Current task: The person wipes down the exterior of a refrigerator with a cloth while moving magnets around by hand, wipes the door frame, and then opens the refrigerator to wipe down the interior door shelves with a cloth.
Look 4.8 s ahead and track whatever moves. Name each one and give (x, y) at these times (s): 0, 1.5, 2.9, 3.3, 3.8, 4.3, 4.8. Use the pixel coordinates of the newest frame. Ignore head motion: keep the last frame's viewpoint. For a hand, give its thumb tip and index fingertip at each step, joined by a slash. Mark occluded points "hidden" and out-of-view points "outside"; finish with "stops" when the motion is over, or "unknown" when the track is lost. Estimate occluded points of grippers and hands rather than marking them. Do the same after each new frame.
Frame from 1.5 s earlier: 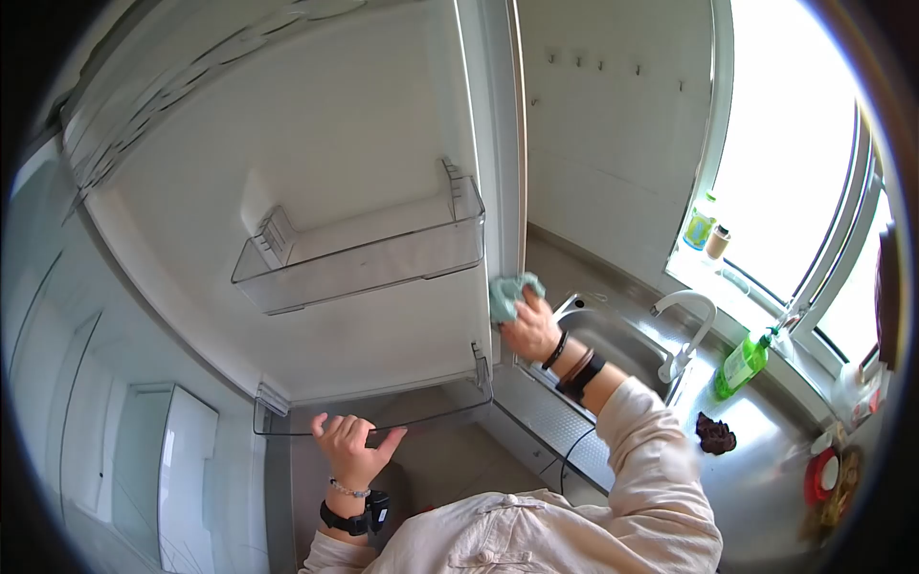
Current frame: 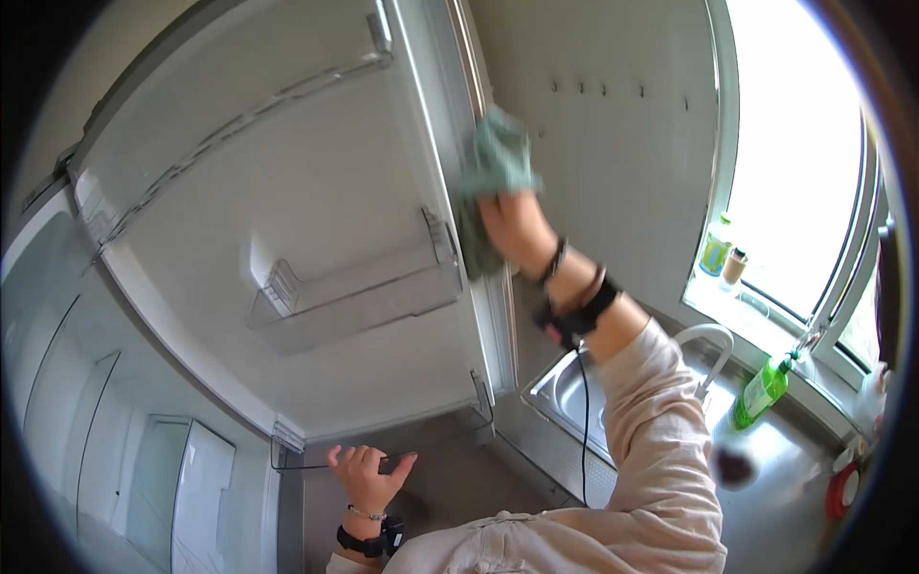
green cleaning cloth: (495, 169) (506, 369) (355, 503) (300, 505) (276, 481) (275, 439) (193, 379)
refrigerator door with clear shelves: (294, 251) (327, 294) (294, 312) (244, 357) (244, 357) (254, 321) (247, 310)
left hand: (411, 455)/(383, 467) (416, 434)/(390, 443) (388, 456)/(377, 442) (285, 523)/(268, 512) (259, 486)/(256, 480) (279, 442)/(277, 440) (199, 388)/(197, 392)
right hand: (481, 192)/(471, 173) (493, 368)/(489, 367) (361, 504)/(359, 498) (300, 500)/(288, 491) (318, 491)/(314, 485) (350, 448)/(340, 439) (347, 446)/(338, 439)

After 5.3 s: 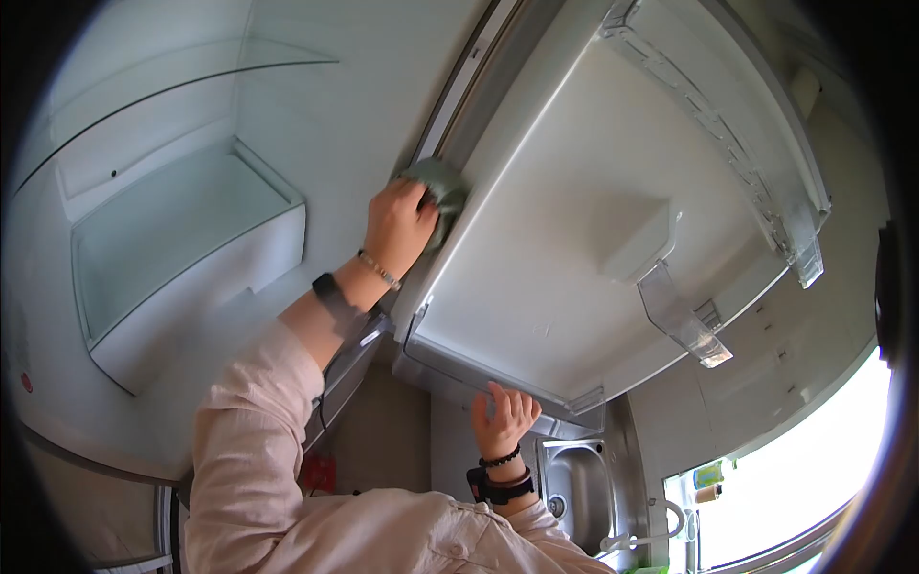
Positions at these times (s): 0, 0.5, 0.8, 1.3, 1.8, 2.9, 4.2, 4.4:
green cleaning cloth: (438, 191) (457, 150) (551, 24) (478, 106) (499, 72) (439, 200) (433, 300) (486, 232)
refrigerator door with clear shelves: (617, 241) (620, 233) (622, 232) (624, 233) (627, 233) (634, 235) (640, 246) (641, 244)
left hand: (431, 202)/(425, 198) (452, 151)/(448, 148) (536, 22)/(526, 20) (467, 138)/(477, 132) (482, 104)/(496, 90) (419, 221)/(432, 218) (440, 288)/(420, 265) (502, 210)/(476, 183)

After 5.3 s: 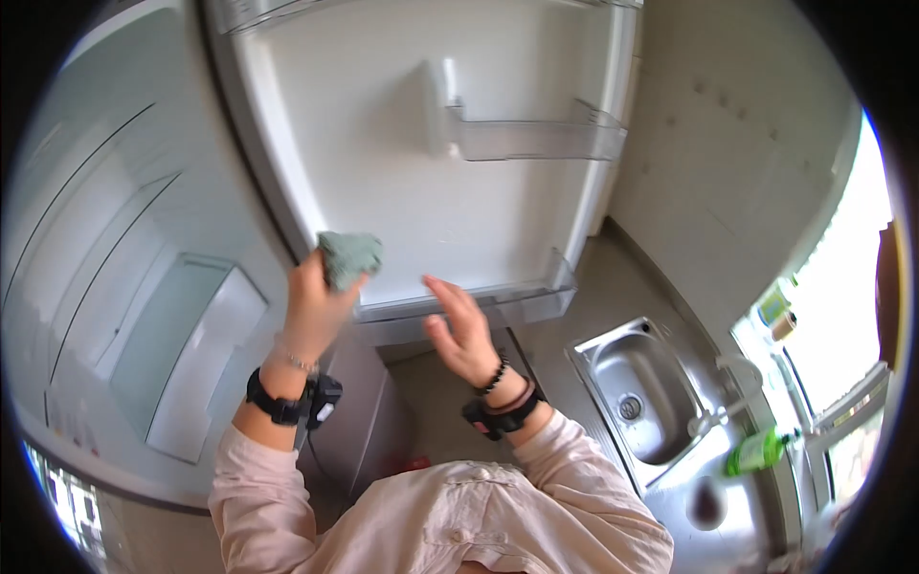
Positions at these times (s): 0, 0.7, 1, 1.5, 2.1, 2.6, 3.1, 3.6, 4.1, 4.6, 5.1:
green cleaning cloth: (349, 257) (614, 183) (593, 204) (590, 167) (618, 64) (592, 53) (491, 54) (333, 133) (454, 179) (531, 193) (396, 258)
refrigerator door with clear shelves: (438, 112) (444, 121) (444, 120) (441, 116) (447, 113) (455, 121) (446, 110) (435, 105) (435, 113) (431, 108) (443, 114)
left hand: (364, 270)/(356, 248) (293, 170)/(254, 158) (300, 169)/(277, 164) (299, 169)/(278, 165) (296, 172)/(277, 167) (301, 173)/(280, 164) (303, 178)/(282, 159) (306, 176)/(285, 158) (311, 181)/(288, 162) (310, 180)/(286, 167) (343, 171)/(321, 153)
right hand: (427, 320)/(427, 284) (602, 191)/(610, 190) (571, 221)/(592, 227) (559, 166)/(585, 164) (627, 80)/(625, 65) (607, 56)/(607, 29) (494, 15)/(497, 21) (323, 178)/(302, 155) (430, 211)/(436, 170) (499, 188)/(526, 166) (403, 251)/(399, 242)

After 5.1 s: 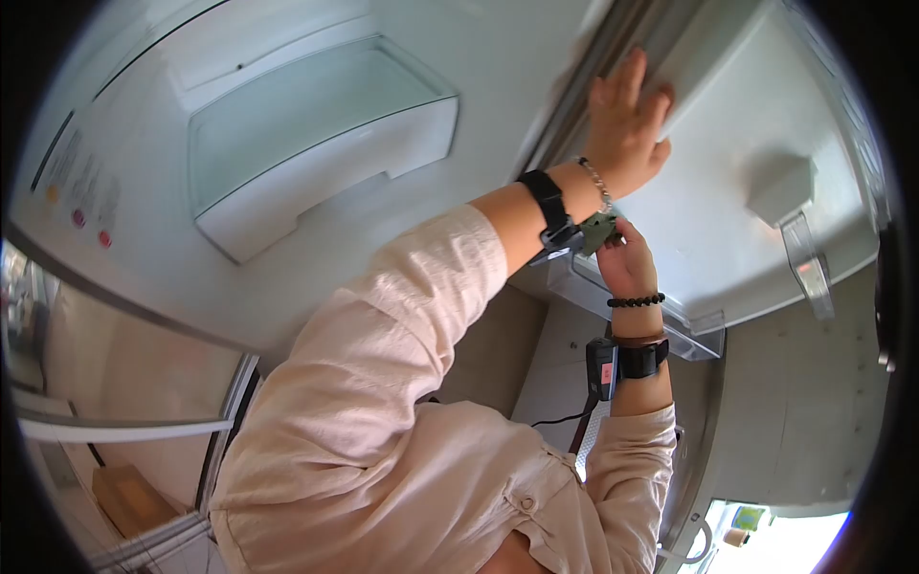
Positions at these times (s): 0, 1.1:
green cleaning cloth: (595, 232) (644, 289)
white crisper drawer: (330, 175) (388, 212)
left hand: (663, 137)/(668, 101) (403, 209)/(403, 210)
right hand: (608, 233)/(609, 221) (669, 288)/(664, 265)

